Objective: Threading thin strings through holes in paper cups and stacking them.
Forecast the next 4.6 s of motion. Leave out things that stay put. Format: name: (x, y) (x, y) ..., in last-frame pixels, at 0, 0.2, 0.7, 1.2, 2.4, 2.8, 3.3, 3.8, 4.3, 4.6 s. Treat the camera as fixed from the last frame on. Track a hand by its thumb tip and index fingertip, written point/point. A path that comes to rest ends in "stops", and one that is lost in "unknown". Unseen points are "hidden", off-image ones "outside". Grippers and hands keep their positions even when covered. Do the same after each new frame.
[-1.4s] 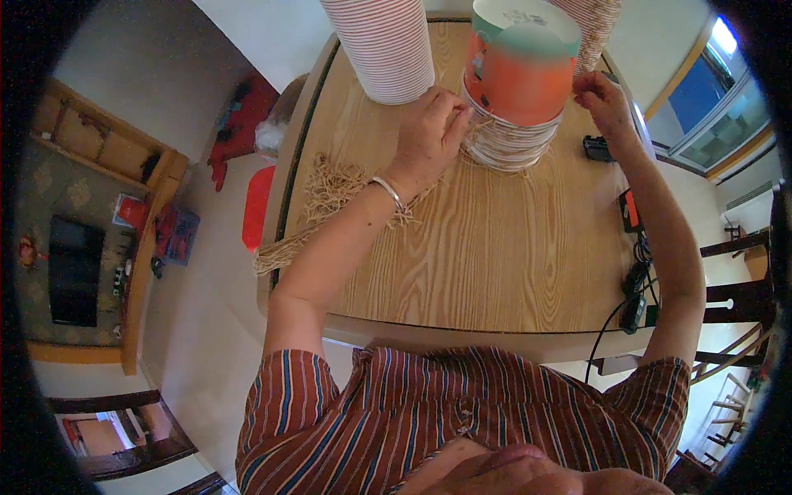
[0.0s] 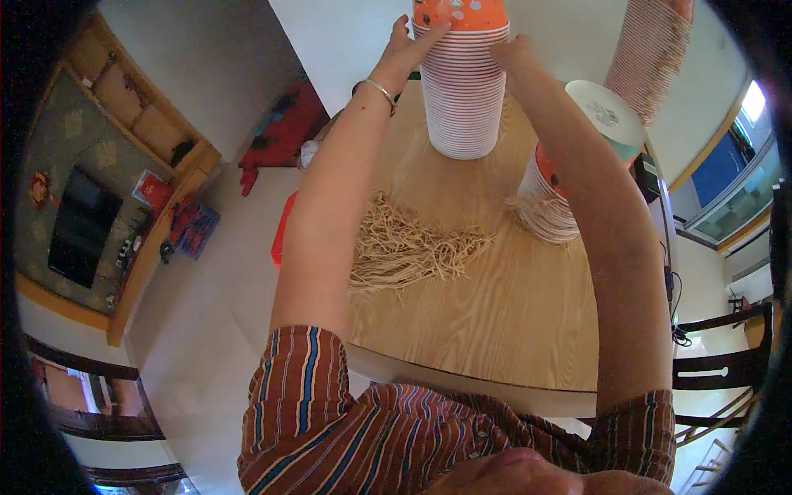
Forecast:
short stack of orange paper cups: (462, 27) (455, 29) (458, 27) (459, 28) (451, 15) (442, 39) (427, 83) (442, 163) (449, 168) (445, 169)
orange and green paper cup: (462, 12) (455, 13) (457, 10) (458, 13) hidden hidden hidden (439, 140) (447, 149) (444, 150)
left hand: (448, 29)/(401, 23) (454, 31)/(416, 12) (457, 14)/(446, 0) (461, 9)/(447, 7) outside outside (401, 38)/(332, 7) (444, 196)/(402, 158) (441, 204)/(408, 163) (433, 167)/(382, 118)
right hand: (485, 49)/(493, 36) (489, 51)/(487, 40) (483, 36)/(487, 24) (496, 21)/(498, 23) outside outside (473, 43)/(485, 31) (479, 184)/(489, 171) (475, 201)/(489, 179) (473, 217)/(482, 200)

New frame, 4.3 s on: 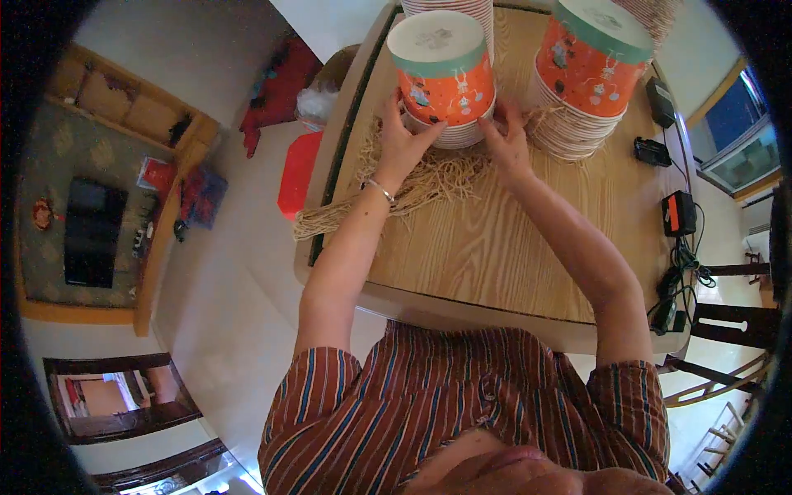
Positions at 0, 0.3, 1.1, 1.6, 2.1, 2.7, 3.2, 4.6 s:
short stack of orange paper cups: (445, 87) (441, 87) (447, 91) (446, 90) (444, 89) (443, 107) (441, 129) (441, 129)
orange and green paper cup: (442, 68) (438, 69) (452, 69) (452, 67) (451, 63) (410, 19) (406, 178) (534, 238)
left hand: (442, 123)/(401, 86) (426, 82)/(367, 43) (468, 67)/(422, 3) (468, 64)/(429, 2) (470, 62)/outside outside (326, 95)/(363, 76) (393, 207)/(389, 199)
right hand: (478, 119)/(491, 98) (478, 137)/(486, 119) (482, 114)/(477, 119) (475, 117)/(473, 124) (473, 109)/(471, 123) (472, 113)/(472, 122) (495, 122)/(488, 52) (533, 180)/(529, 162)

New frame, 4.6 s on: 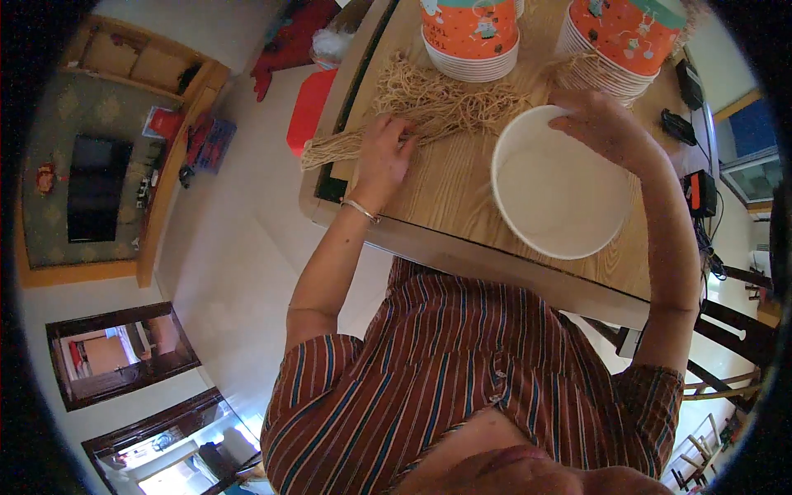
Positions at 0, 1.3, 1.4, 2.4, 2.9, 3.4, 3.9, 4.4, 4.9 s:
orange and green paper cup: (562, 182) (555, 187) (555, 186) (565, 200) stops
thin tan string: hidden (390, 109) (391, 109) (503, 108) (501, 98) (487, 124) (521, 92) (553, 94) (525, 158)
left hand: (413, 138)/(409, 129) (382, 107)/(382, 110) (380, 103)/(380, 106) (502, 167)/(496, 159) (460, 111)/(452, 111) (471, 88)/(461, 127) (448, 79)/(451, 101) (403, 74)/(411, 83) (496, 131)/(488, 127)
right hand: (563, 125)/(560, 108) (542, 111)/(543, 98) (542, 109)/(544, 97) (509, 36)/(482, 53) (517, 82)/(492, 107) (495, 148)/(487, 162) (586, 106)/(573, 121) (683, 58)/(657, 51) (570, 153)/(562, 127)

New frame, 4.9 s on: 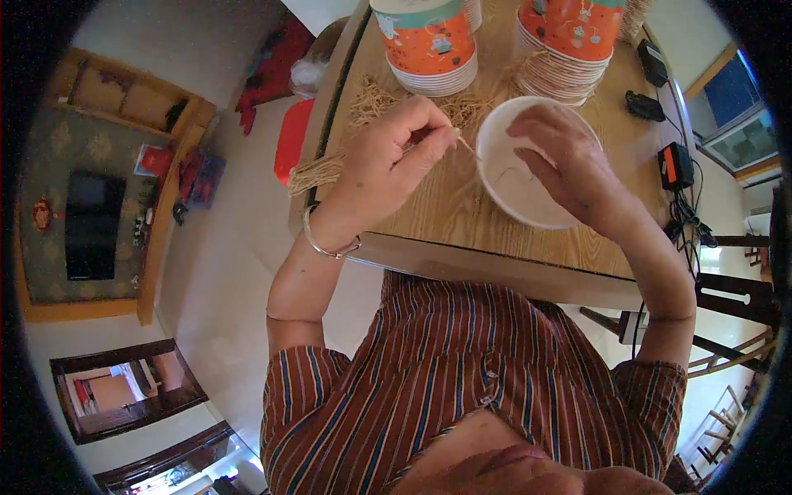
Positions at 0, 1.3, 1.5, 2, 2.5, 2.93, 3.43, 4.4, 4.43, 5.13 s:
orange and green paper cup: (538, 162) (540, 174) (540, 192) (545, 201) (540, 205) (545, 204) (546, 202) (546, 196) (545, 196) (536, 193)
thin tan string: (480, 158) (510, 188) (496, 196) (490, 203) (481, 205) (481, 205) (479, 204) (476, 204) (475, 204) (471, 199)
left hand: (450, 137)/(443, 135) (462, 169)/(484, 159) (457, 171)/(484, 162) (460, 173)/(483, 150) (449, 204)/(455, 186) (452, 210)/(460, 196) (455, 214)/(460, 200) (456, 210)/(461, 200) (457, 210)/(462, 200) (457, 196)/(463, 198)
right hand: (527, 147)/(516, 124) (529, 184)/(532, 182) (514, 197)/(515, 195) (508, 203)/(512, 205) (497, 204)/(503, 203) (498, 202)/(498, 197) (497, 200)/(499, 200) (487, 204)/(485, 202) (487, 204)/(484, 202) (481, 209)/(479, 206)

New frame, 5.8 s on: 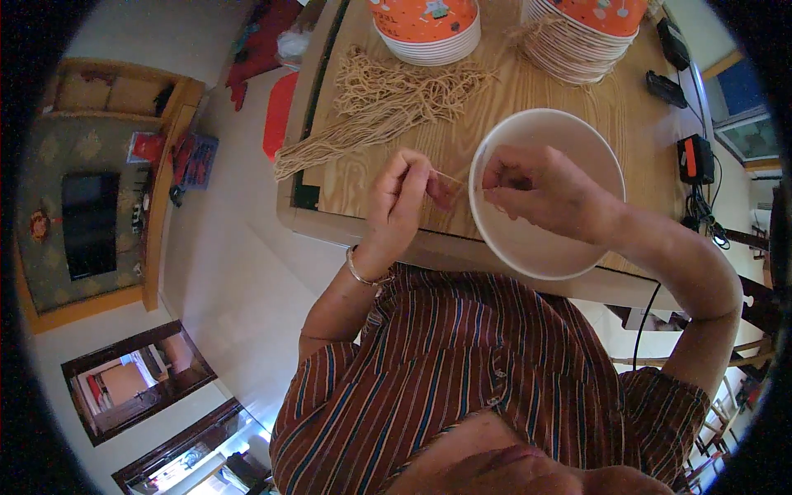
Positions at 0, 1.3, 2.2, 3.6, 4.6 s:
thin tan string: (455, 181) (498, 198) (546, 168) (523, 194) (510, 162)
left hand: (422, 163)/(432, 175) (426, 164)/(433, 151) (431, 167)/(439, 177) (482, 173)/(485, 165) (422, 117)/(430, 126)
right hand: (491, 198)/(492, 192) (496, 185)/(502, 186) (569, 148)/(575, 142) (528, 155)/(522, 137) (517, 168)/(521, 176)

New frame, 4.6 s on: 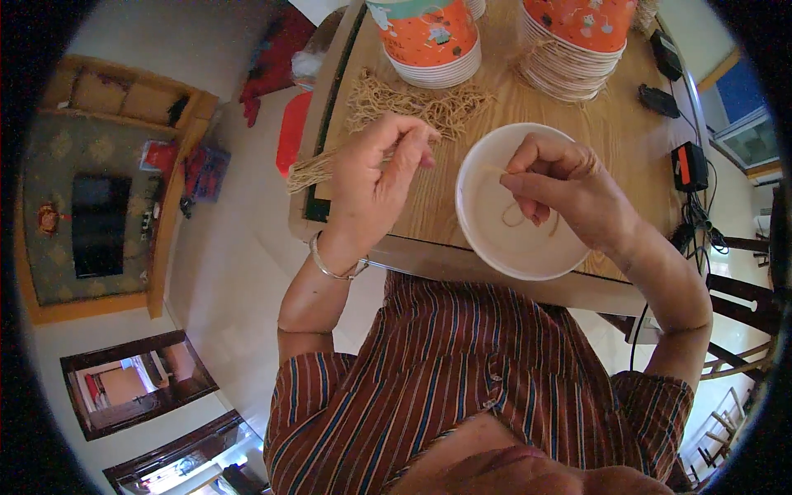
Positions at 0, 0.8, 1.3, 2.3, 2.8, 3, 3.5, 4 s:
thin tan string: (502, 176) (492, 185) (491, 180) (487, 206) (472, 203) (470, 199) stops
left hand: (423, 136)/(430, 144) (478, 180)/(473, 181) (475, 186)/(479, 179) (433, 172)/(440, 162) (439, 198)/(442, 184) (441, 203)/(444, 187) stops
right hand: (509, 181)/(513, 188) (499, 186)/(501, 192) (506, 195)/(508, 181) (492, 197)/(496, 208) (483, 209)/(488, 216) (483, 207)/(485, 214) (480, 208)/(484, 213) (477, 204)/(482, 212)

